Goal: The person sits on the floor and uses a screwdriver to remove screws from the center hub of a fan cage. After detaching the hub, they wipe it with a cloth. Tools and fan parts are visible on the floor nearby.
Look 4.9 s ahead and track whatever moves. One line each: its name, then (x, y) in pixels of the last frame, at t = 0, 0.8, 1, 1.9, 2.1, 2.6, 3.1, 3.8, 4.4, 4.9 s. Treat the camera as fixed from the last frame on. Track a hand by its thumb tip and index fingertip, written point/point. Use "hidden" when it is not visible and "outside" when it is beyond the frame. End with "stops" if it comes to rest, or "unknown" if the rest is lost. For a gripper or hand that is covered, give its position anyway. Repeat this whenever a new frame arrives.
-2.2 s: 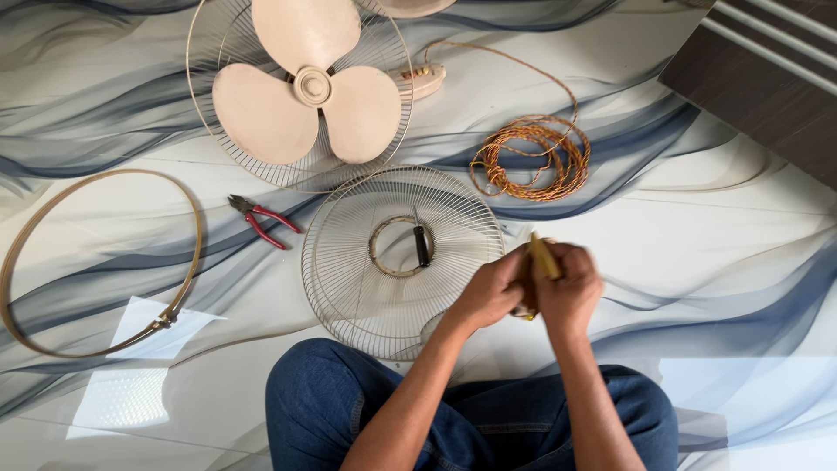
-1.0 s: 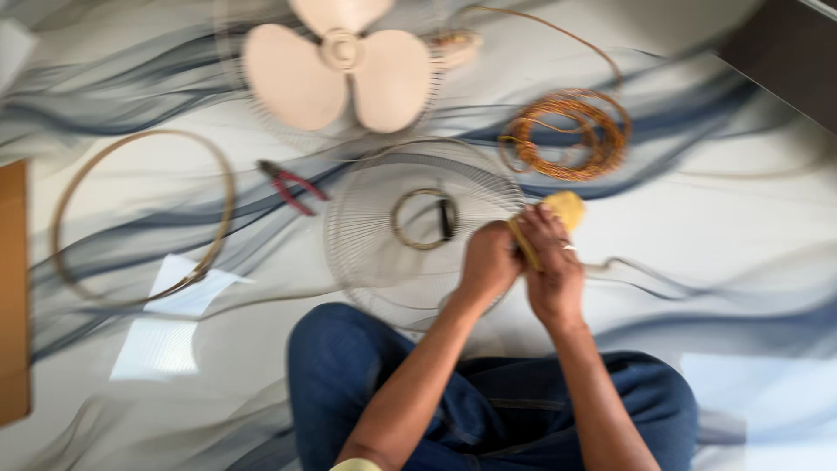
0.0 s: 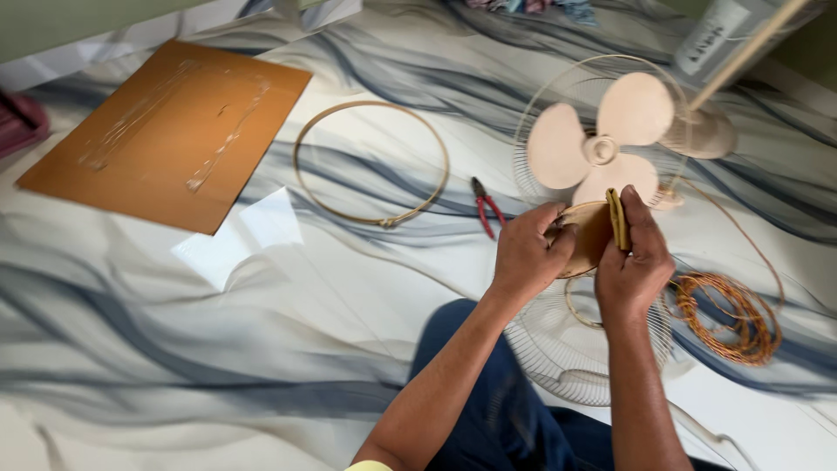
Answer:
round cream fan hub cap: (583, 238) (565, 211) (553, 225) (525, 202) (536, 217) (558, 254) (583, 219) (596, 253) (591, 264) (586, 275)
yellow cloth: (617, 220) (583, 192) (564, 192) (567, 180) (565, 183) (571, 210) (642, 302) (605, 259) (597, 261) (608, 268)
left hand: (571, 229)/(567, 209) (559, 207)/(558, 193) (553, 202)/(551, 188) (492, 175)/(530, 178) (504, 176)/(546, 186) (543, 212)/(558, 215) (557, 207)/(563, 195) (585, 252)/(597, 238) (579, 268)/(600, 247) (576, 275)/(598, 255)
right hand: (625, 236)/(629, 193) (583, 203)/(578, 174) (581, 198)/(565, 171) (544, 199)/(535, 169) (548, 198)/(542, 180) (582, 228)/(569, 218) (665, 292)/(661, 282) (602, 268)/(612, 240) (603, 269)/(610, 244) (606, 258)/(616, 251)

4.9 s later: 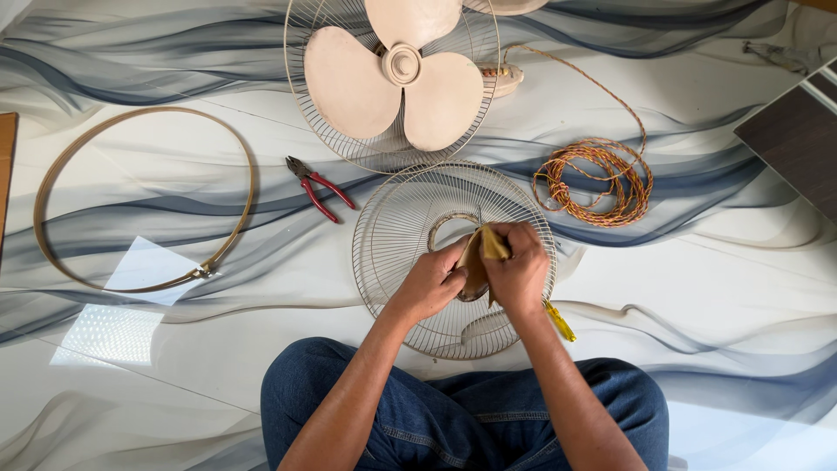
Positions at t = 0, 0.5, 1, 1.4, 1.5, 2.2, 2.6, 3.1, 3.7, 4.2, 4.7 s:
round cream fan hub cap: (472, 267) (463, 262) (469, 245) (482, 242) (480, 242) (478, 252) (472, 258) (473, 244) (466, 251) (464, 260) (463, 262)
yellow cloth: (492, 250) (487, 264) (492, 262) (473, 269) (476, 266) (510, 252) (484, 255) (521, 251) (520, 242) (486, 247) (492, 253)
left hand: (461, 273)/(477, 236) (449, 259)/(459, 236) (467, 254)/(468, 221) (460, 262)/(473, 229) (460, 264)/(473, 228) (469, 264)/(471, 231) (461, 260)/(474, 231) (458, 247)/(459, 219) (453, 250)/(458, 230) (452, 266)/(461, 242) (452, 264)/(455, 247)
right hand: (486, 238)/(493, 227) (488, 241)/(498, 235) (503, 226)/(512, 219) (471, 251)/(476, 238) (473, 245)/(483, 234) (504, 226)/(510, 224) (472, 249)/(474, 237) (536, 217)/(536, 214) (519, 223)/(521, 221) (488, 239)/(482, 227) (492, 247)/(482, 232)

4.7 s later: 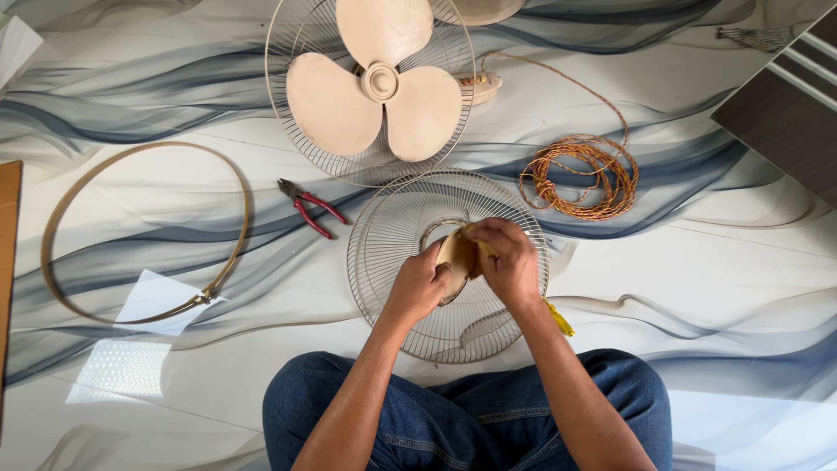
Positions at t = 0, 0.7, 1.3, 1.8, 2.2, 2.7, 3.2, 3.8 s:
round cream fan hub cap: (454, 263) (453, 247) (445, 244) (445, 257) (451, 243) (408, 194) (263, 181) (234, 190)
yellow cloth: (480, 251) (496, 256) (471, 243) (470, 237) (490, 248) (525, 238) (267, 137) (210, 160)
left hand: (443, 266)/(445, 249) (441, 254)/(440, 227) (431, 245)/(429, 224) (435, 260)/(434, 222) (438, 249)/(431, 217) (388, 209)/(372, 179) (259, 197)/(226, 163) (235, 198)/(202, 167)
right hand: (479, 246)/(467, 232) (496, 236)/(491, 223) (473, 252)/(461, 228) (456, 251)/(447, 227) (502, 228)/(498, 208) (533, 218)/(534, 205) (285, 147)/(254, 117) (223, 179)/(183, 162)

